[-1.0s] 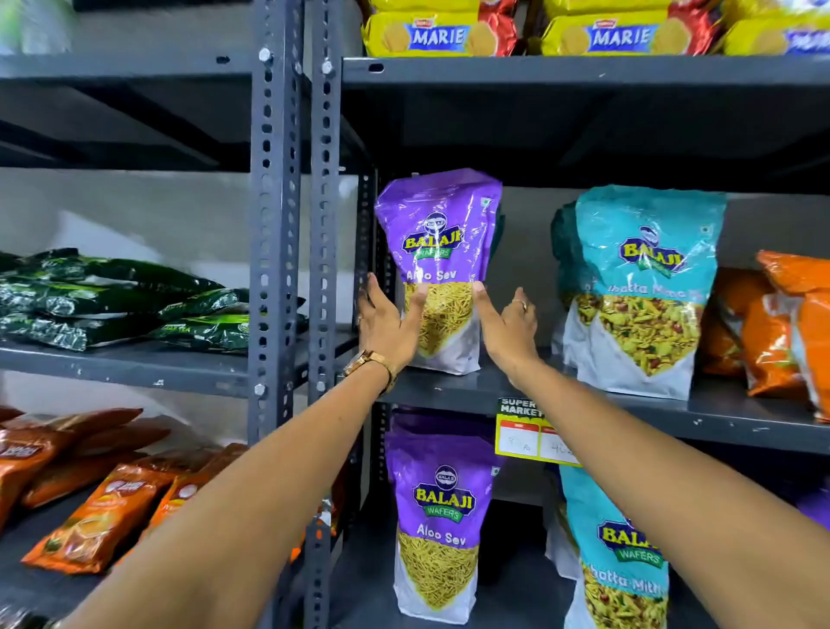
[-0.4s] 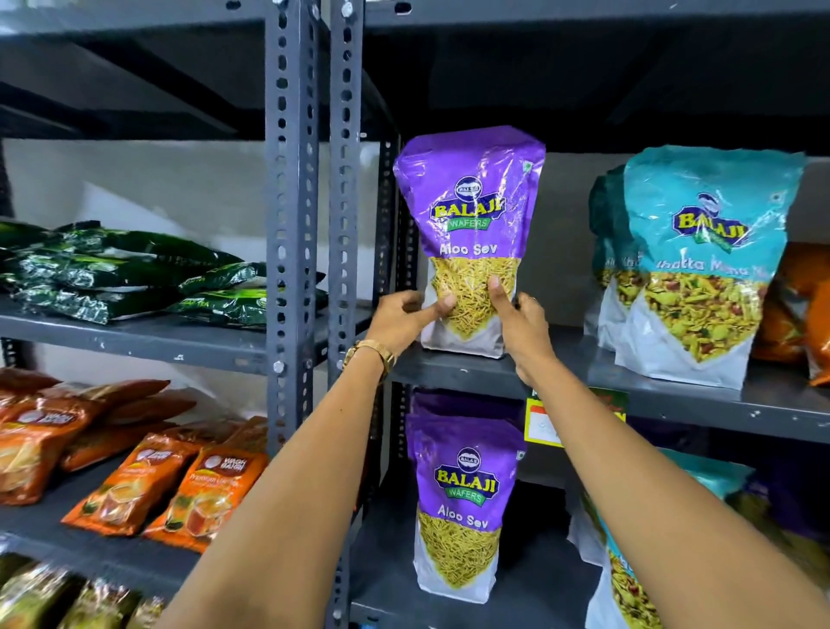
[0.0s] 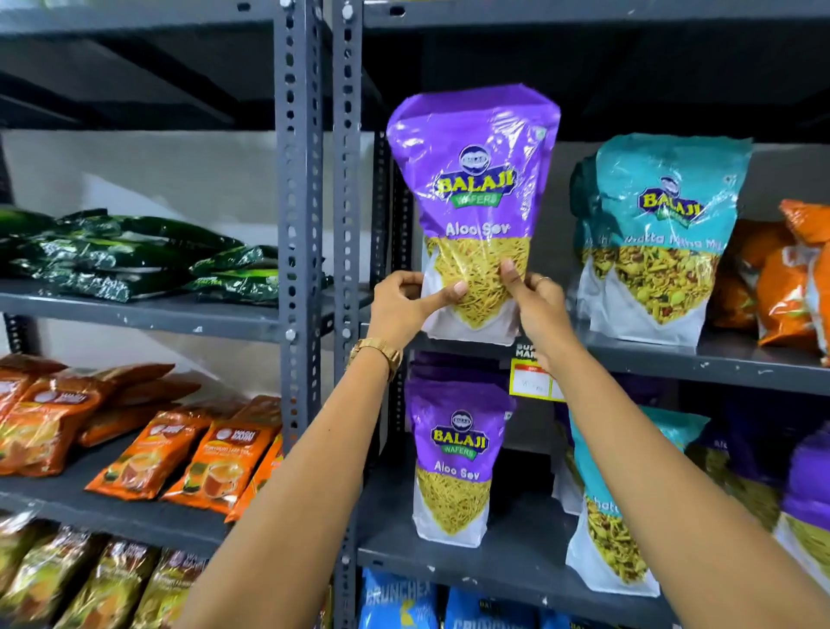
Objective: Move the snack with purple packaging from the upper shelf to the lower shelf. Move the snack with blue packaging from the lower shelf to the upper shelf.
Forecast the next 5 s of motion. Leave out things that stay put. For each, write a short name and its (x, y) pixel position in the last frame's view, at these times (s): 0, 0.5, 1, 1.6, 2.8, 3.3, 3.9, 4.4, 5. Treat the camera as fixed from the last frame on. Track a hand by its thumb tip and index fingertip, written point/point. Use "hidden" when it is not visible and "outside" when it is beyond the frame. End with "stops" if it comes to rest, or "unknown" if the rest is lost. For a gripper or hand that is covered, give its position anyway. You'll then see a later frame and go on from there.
purple Balaji Aloo Sev pouch: (475, 218) (620, 343) (776, 532) (790, 524) (743, 485) stops
teal Balaji Khatta Mitha pouch: (616, 512) (616, 512) (616, 512) (616, 512) (615, 488) (633, 520) (640, 428) (499, 202) (467, 226)
left hand: (464, 288)/(431, 283) (571, 469)/(518, 417) outside/(685, 568) (750, 592)/(739, 544) (645, 563)/(577, 505) (662, 624)/(607, 552) (620, 608)/(566, 477) (491, 289)/(461, 253) (461, 285)/(433, 261)
right hand: (498, 254)/(499, 291) (642, 451)/(616, 436) outside/(796, 598) (804, 584)/(811, 579) (654, 533)/(652, 515) (660, 602)/(670, 560) (635, 564)/(658, 516) (506, 263)/(511, 256) (472, 246)/(474, 258)

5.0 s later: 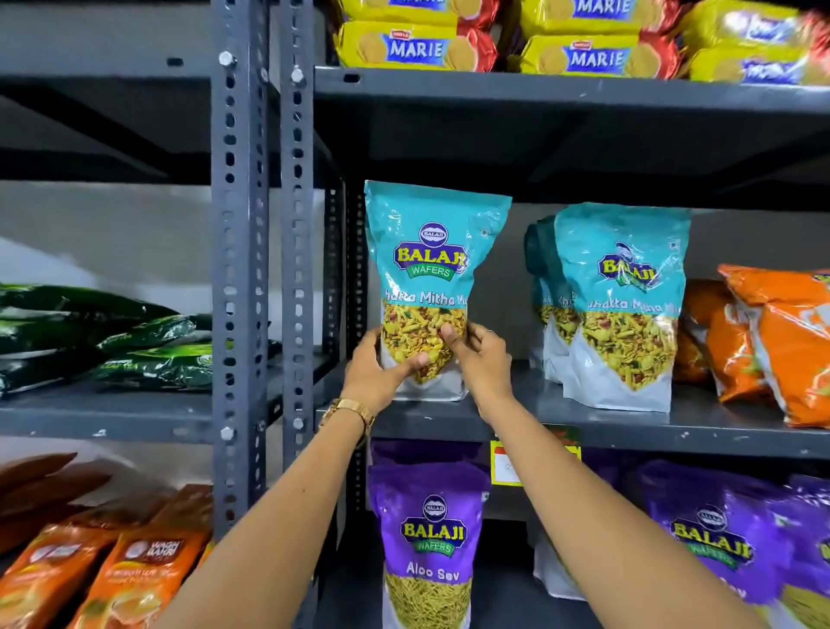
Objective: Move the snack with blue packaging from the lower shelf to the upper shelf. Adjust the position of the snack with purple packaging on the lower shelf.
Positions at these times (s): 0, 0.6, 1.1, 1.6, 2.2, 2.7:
purple Balaji Aloo Sev pouch: (711, 545) (711, 545) (711, 545) (711, 545) (705, 561) (633, 555)
teal Balaji Khatta Mitha pouch: (431, 292) (428, 292) (436, 330) stops
left hand: (430, 360)/(396, 331) (431, 359)/(367, 324) (555, 553)/(526, 491) (699, 616)/(658, 589) (705, 628)/(662, 603) outside/(592, 605)
right hand: (442, 320)/(442, 328) (453, 352)/(473, 328) (593, 534)/(589, 509) outside outside/(730, 625) outside/(658, 617)

